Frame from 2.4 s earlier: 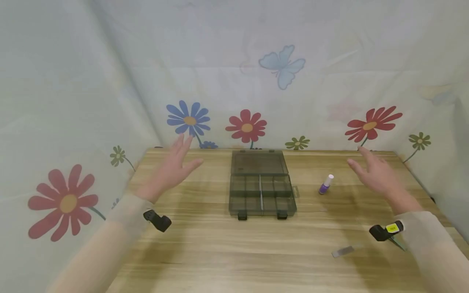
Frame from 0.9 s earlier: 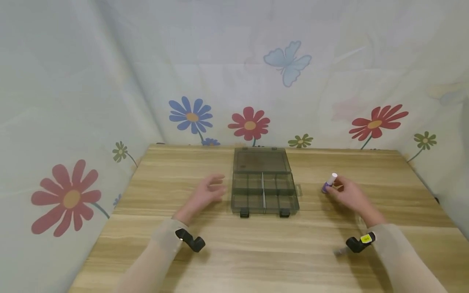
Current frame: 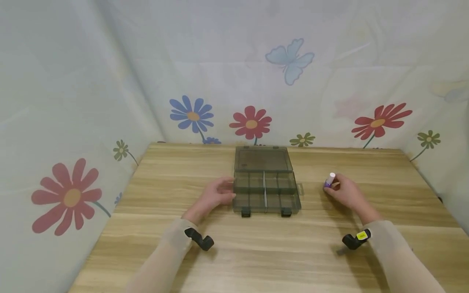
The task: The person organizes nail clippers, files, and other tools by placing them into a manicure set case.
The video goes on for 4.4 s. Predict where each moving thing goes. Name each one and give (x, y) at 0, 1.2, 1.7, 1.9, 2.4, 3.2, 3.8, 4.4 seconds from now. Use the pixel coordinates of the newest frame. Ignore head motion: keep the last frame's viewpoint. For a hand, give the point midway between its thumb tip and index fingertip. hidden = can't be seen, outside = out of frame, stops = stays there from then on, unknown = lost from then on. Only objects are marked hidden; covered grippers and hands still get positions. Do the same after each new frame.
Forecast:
purple nail polish bottle with white cap: (330, 181) (311, 172) (298, 171) (294, 171) (287, 171) (276, 181) stops
right hand: (320, 185) (304, 175) (294, 176) (290, 176) (284, 175) (279, 179) (295, 178) (309, 184)

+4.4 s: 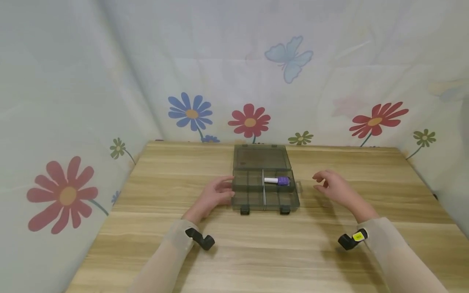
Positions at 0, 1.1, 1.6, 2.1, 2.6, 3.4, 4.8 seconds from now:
metal nail clipper: (398, 237) (398, 237) (398, 237) (398, 237) (398, 237) (393, 226) (360, 198)
right hand: (307, 181) (337, 194) (353, 201) (369, 214) (383, 229) (381, 224) (347, 197)

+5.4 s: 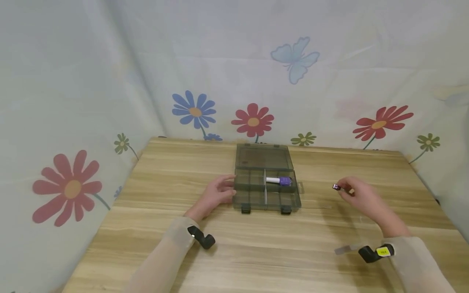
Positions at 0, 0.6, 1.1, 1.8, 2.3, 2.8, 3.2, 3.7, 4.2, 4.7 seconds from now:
metal nail clipper: (342, 190) (323, 181) (308, 176) (291, 172) (279, 171) (267, 170) (257, 172) (250, 176) stops
right hand: (331, 189) (312, 181) (298, 177) (282, 173) (269, 171) (259, 171) (250, 171) (243, 176) (244, 176) (259, 175)

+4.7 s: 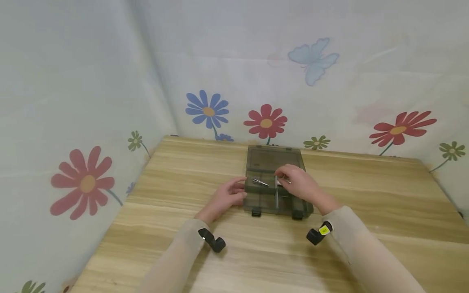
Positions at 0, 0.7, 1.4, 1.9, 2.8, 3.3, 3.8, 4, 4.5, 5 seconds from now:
right hand: (271, 178) (299, 181) (317, 189) (327, 198) (341, 219) (348, 233) (357, 247) (360, 250) stops

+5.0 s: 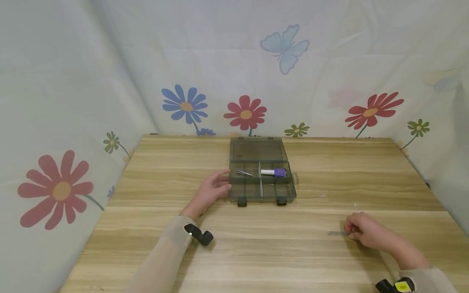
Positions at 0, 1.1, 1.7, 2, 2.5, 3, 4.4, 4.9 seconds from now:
flat gray nail file: (339, 234) (326, 206) (310, 194) (301, 188) (287, 183) (276, 181) (249, 186) (242, 191)
right hand: (340, 233) (324, 206) (311, 195) (303, 191) (288, 185) (278, 183) (251, 187) (244, 190)

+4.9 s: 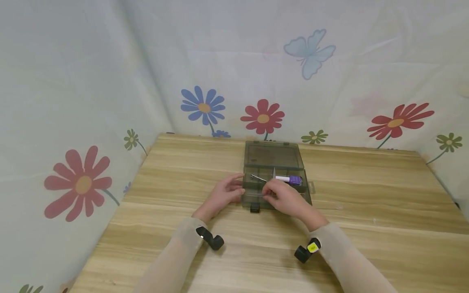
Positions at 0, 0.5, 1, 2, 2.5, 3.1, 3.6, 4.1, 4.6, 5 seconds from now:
right hand: (258, 195) (255, 196) (261, 194) (288, 193) (305, 194) (325, 195) (334, 200) (333, 203) (333, 204) (331, 199)

